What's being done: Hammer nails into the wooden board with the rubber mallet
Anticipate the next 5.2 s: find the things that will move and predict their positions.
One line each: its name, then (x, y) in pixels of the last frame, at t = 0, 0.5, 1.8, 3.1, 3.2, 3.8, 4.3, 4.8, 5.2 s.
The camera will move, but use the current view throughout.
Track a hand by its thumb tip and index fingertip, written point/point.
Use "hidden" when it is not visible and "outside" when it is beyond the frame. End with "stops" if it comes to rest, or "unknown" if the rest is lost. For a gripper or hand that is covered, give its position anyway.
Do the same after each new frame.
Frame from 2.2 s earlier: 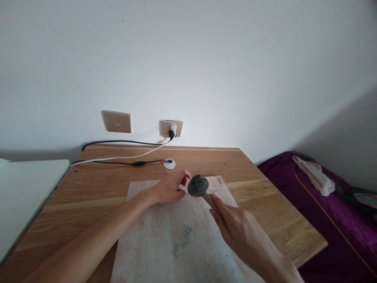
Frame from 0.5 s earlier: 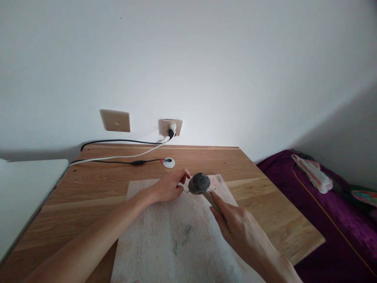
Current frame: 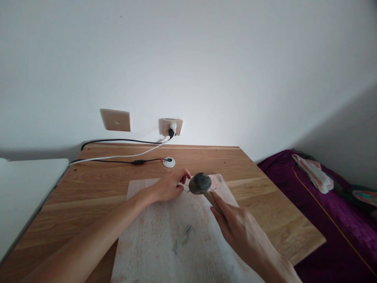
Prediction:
rubber mallet with wooden handle: (206, 192) (207, 193) (204, 192) (207, 191) (205, 193) (203, 194) (203, 194) (204, 194) (222, 214)
small metal nail: (188, 191) (188, 192) hidden (188, 191) hidden hidden hidden hidden (196, 190)
right hand: (212, 209)/(206, 193) (215, 209)/(207, 193) (212, 209)/(206, 193) (214, 210)/(208, 192) (212, 210)/(207, 193) (212, 210)/(206, 193) (212, 210)/(206, 192) (212, 209)/(206, 192) (228, 231)/(222, 214)

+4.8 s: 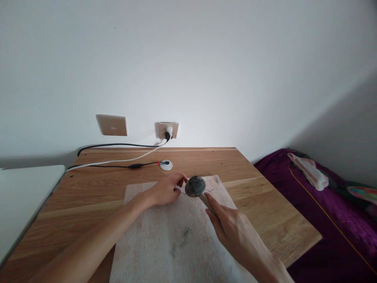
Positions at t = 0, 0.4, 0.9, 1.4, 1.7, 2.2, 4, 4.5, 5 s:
rubber mallet with wooden handle: (201, 195) (219, 215) (220, 220) (221, 219) (220, 220) (220, 219) hidden (196, 203) (196, 201)
small metal nail: hidden hidden hidden hidden (185, 228) (181, 205) (176, 193) stops
left hand: (174, 191)/(185, 186) (176, 189)/(186, 184) (182, 188)/(186, 184) (183, 230)/(185, 224) (179, 229)/(182, 231) (176, 210)/(177, 211) (173, 196)/(176, 197) stops
right hand: (209, 210)/(203, 193) (225, 231)/(219, 214) (238, 261)/(224, 234) (241, 256)/(235, 243) (241, 256)/(233, 242) (240, 254)/(232, 239) unknown

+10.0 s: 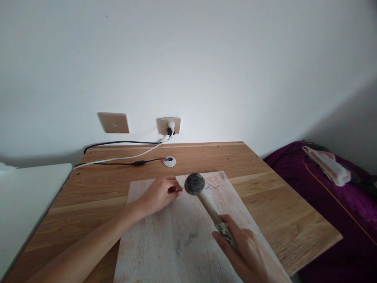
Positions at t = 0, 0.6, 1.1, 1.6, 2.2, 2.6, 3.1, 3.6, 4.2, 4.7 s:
right hand: (217, 231)/(212, 223) (215, 230)/(210, 223) (215, 229)/(212, 222) (216, 228)/(212, 223) (213, 230)/(208, 221) (216, 233)/(211, 220) (213, 234)/(209, 225) (213, 235)/(208, 223) (213, 233)/(207, 226) (211, 233)/(206, 228)

